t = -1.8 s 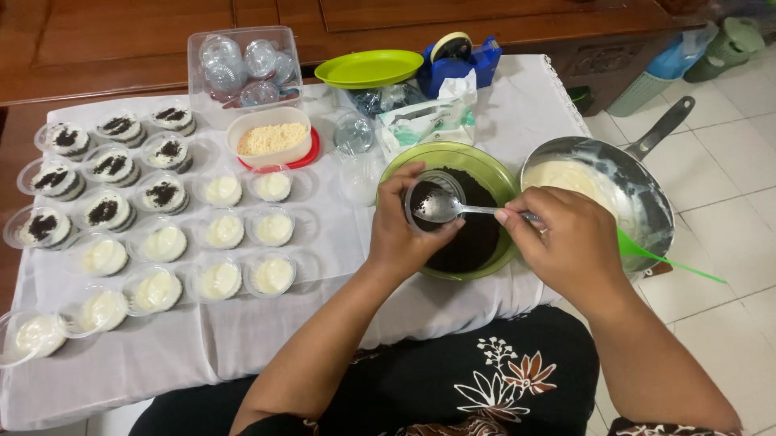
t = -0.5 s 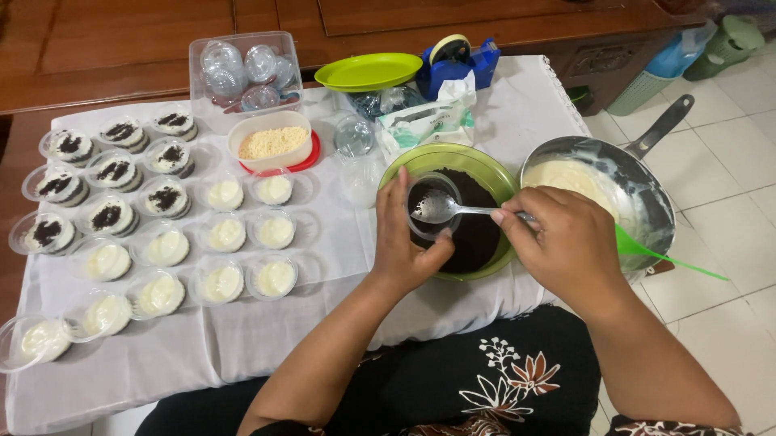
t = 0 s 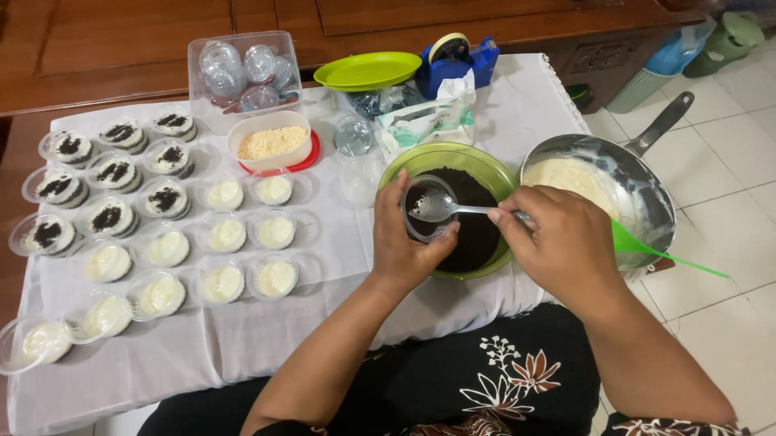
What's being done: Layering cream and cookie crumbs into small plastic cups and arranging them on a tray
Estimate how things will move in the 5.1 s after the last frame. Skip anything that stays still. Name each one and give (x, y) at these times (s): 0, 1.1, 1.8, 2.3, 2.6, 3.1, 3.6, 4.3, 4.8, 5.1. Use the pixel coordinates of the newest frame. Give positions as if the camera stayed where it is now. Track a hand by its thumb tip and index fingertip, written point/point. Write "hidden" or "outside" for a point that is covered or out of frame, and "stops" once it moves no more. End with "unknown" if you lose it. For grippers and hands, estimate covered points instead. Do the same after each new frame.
clear plastic dessert cup: (428, 208) (442, 201) (442, 197) (480, 181) (543, 173) (566, 180) (563, 176) (562, 187) (547, 179) (524, 178)
metal spoon: (463, 208) (579, 224) stops
green plastic ladle: (652, 252) (620, 238) (627, 244) (650, 218) (677, 193) (671, 172) (666, 169) (670, 169) (707, 155) (683, 197)
left hand: (457, 224)/(404, 173) (456, 233)/(438, 173) (447, 214)/(444, 171) (493, 211)/(477, 158) (551, 206)/(541, 139) (573, 214)/(565, 144) (571, 209)/(560, 158) (569, 209)/(557, 167) (546, 215)/(542, 148) (528, 216)/(517, 147)
right hand: (499, 213)/(507, 214) (651, 255)/(651, 263) (651, 249)/(659, 255) (680, 242)/(679, 251) (710, 228)/(712, 235) (687, 197)/(705, 197) (684, 198)/(701, 197) (676, 203)/(693, 204) (715, 209)/(726, 212) (700, 233)/(704, 244)

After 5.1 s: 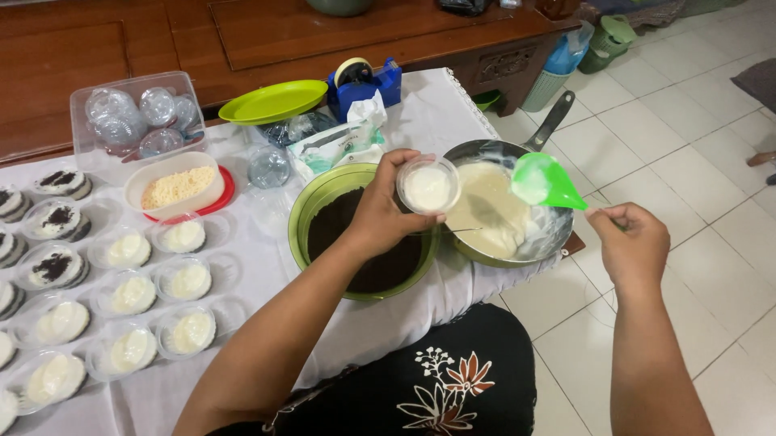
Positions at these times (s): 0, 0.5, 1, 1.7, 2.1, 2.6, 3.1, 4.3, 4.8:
clear plastic dessert cup: (428, 187) (386, 215) (328, 233) (316, 234) (312, 234) (332, 236) (329, 234) outside outside
metal spoon: (455, 230) (455, 230) (380, 244) (373, 258) (375, 247) (303, 232) (291, 244) (367, 265) (398, 242)
green plastic ladle: (558, 188) (520, 242) (497, 264) stops
left hand: (439, 222)/(417, 158) (401, 247)/(379, 183) (363, 249)/(327, 199) (356, 250)/(320, 202) (353, 253)/(314, 202) (369, 258)/(334, 202) (367, 257)/(332, 201) outside outside
right hand: (593, 213)/(598, 222) (553, 234)/(568, 230) (444, 230)/(439, 225) (437, 231)/(440, 235) (452, 227)/(454, 226) (421, 199)/(424, 201) (423, 204)/(425, 208) (449, 236)/(456, 233) unknown

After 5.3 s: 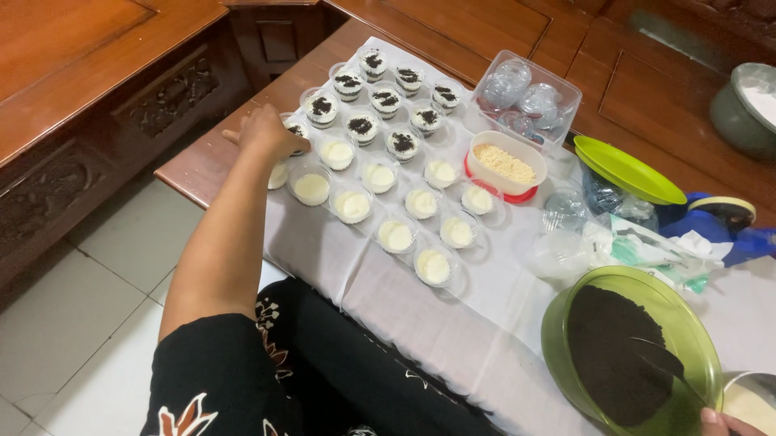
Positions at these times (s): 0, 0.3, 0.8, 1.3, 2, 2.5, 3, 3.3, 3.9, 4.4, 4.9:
clear plastic dessert cup: (292, 133) (321, 142) (369, 156) stops
clear plastic dessert cup: (336, 153) (336, 153) (340, 135) (533, 246) (595, 290) (628, 315) (640, 329) (642, 329) (634, 317) (622, 319) (621, 318)
metal spoon: (673, 374) (666, 374) (668, 370) (639, 324) (733, 363) (745, 351) (744, 372) (746, 370) (743, 364) (740, 366) (736, 372)
left hand: (313, 148)/(278, 120) (344, 156)/(319, 124) (352, 148)/(321, 118) (558, 281)/(562, 216) (622, 337)/(628, 266) (667, 359)/(658, 297) (662, 381)/(691, 306) (658, 378)/(696, 298) (651, 356)/(672, 267) (666, 369)/(653, 295) (660, 356)/(659, 292)
right hand: (738, 409)/(740, 411) (705, 415)/(705, 417) (700, 409)/(705, 406) (651, 345)/(643, 333) (756, 404)/(753, 393) (760, 382)/(773, 402) (760, 404)/(771, 407) (760, 402)/(767, 406) (748, 393)/(753, 396) (749, 397)/(751, 401) (745, 400)/(747, 406)

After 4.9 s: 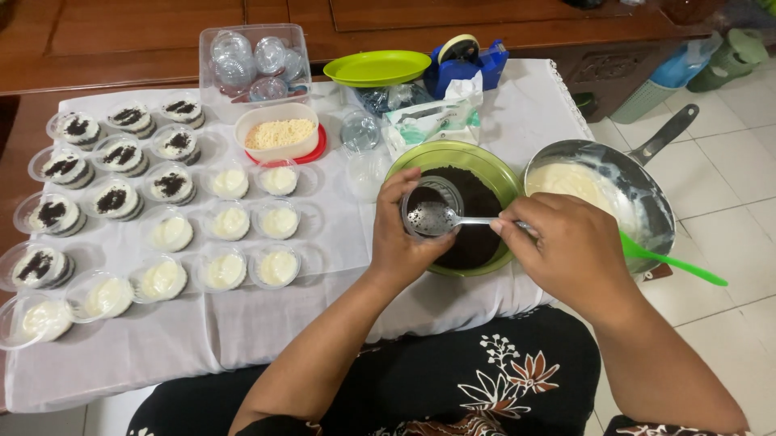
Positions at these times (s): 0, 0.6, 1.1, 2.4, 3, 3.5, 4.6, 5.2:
clear plastic dessert cup: (432, 208) (437, 215) (439, 213) (436, 210) (442, 210) (449, 219) (493, 197) (508, 189)
metal spoon: (464, 220) (480, 219) (482, 217) (511, 228) (590, 218) stops
green plastic ladle: (655, 256) (655, 256) (655, 256) (655, 256) (659, 236) (665, 163) (685, 215) (651, 229)
left hand: (454, 227)/(416, 182) (460, 236)/(422, 190) (456, 238)/(426, 187) (466, 237)/(432, 181) (462, 242)/(435, 166) (465, 253)/(446, 178) (511, 226)/(490, 168) (528, 222)/(509, 160)
right hand: (502, 223)/(506, 226) (520, 222)/(526, 220) (515, 220)/(521, 217) (525, 232)/(523, 227) (673, 252)/(657, 250) (639, 157)/(641, 170) (672, 245)/(675, 235) (650, 252)/(648, 245)

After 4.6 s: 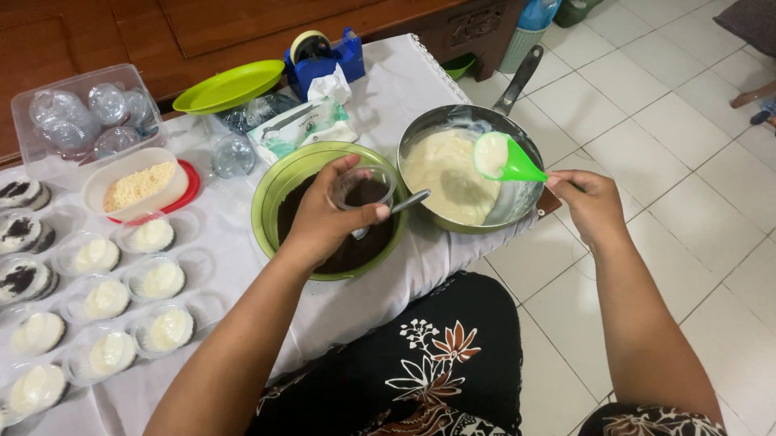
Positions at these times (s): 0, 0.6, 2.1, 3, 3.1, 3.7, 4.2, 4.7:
clear plastic dessert cup: (364, 190) (377, 178) (440, 152) (434, 167) (433, 172) (437, 179) (439, 172) (410, 170)
green plastic ladle: (517, 165) (496, 185) (467, 135) (467, 144) (464, 148) (486, 137) (487, 147) (519, 126)
left hand: (386, 215)/(356, 160) (402, 205)/(372, 148) (452, 177)/(434, 129) (446, 187)/(431, 147) (447, 198)/(429, 147) (447, 188)/(430, 157) (465, 207)/(436, 138) (428, 200)/(394, 140)
right hand: (547, 183)/(547, 173) (533, 195)/(530, 189) (531, 144)/(534, 139) (530, 160)/(537, 150) (527, 161)/(533, 155) (544, 165)/(548, 151) (536, 174)/(542, 163) (566, 166)/(566, 155)

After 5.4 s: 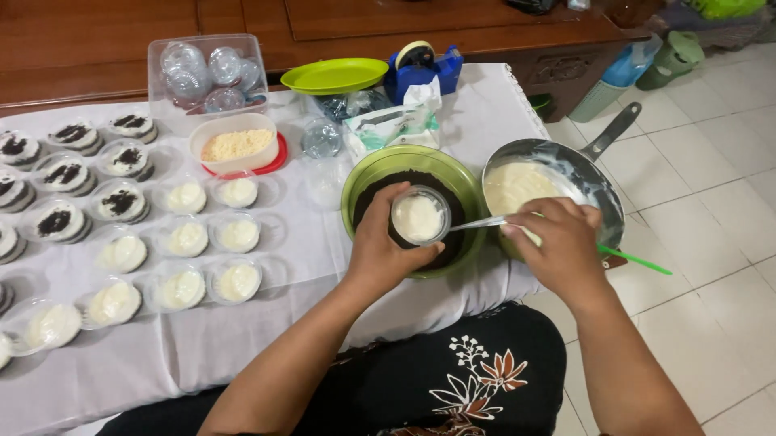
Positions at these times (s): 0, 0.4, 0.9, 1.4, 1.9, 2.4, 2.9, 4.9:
clear plastic dessert cup: (420, 217) (394, 202) (387, 204) (406, 210) (405, 208) (408, 209) (405, 207) outside
metal spoon: (470, 224) (449, 226) (458, 217) (447, 188) (446, 197) (455, 187) (465, 187) hidden
left hand: (442, 248)/(408, 184) (419, 229)/(377, 174) (413, 231)/(371, 176) (429, 235)/(392, 180) (428, 234)/(392, 180) (431, 237)/(397, 182) (430, 238)/(395, 181) (39, 282)/outside
right hand: (509, 230)/(505, 222) (474, 223)/(477, 225) (492, 215)/(495, 218) (484, 193)/(488, 194) (481, 200)/(487, 203) (494, 193)/(499, 199) (502, 199)/(508, 200) unknown

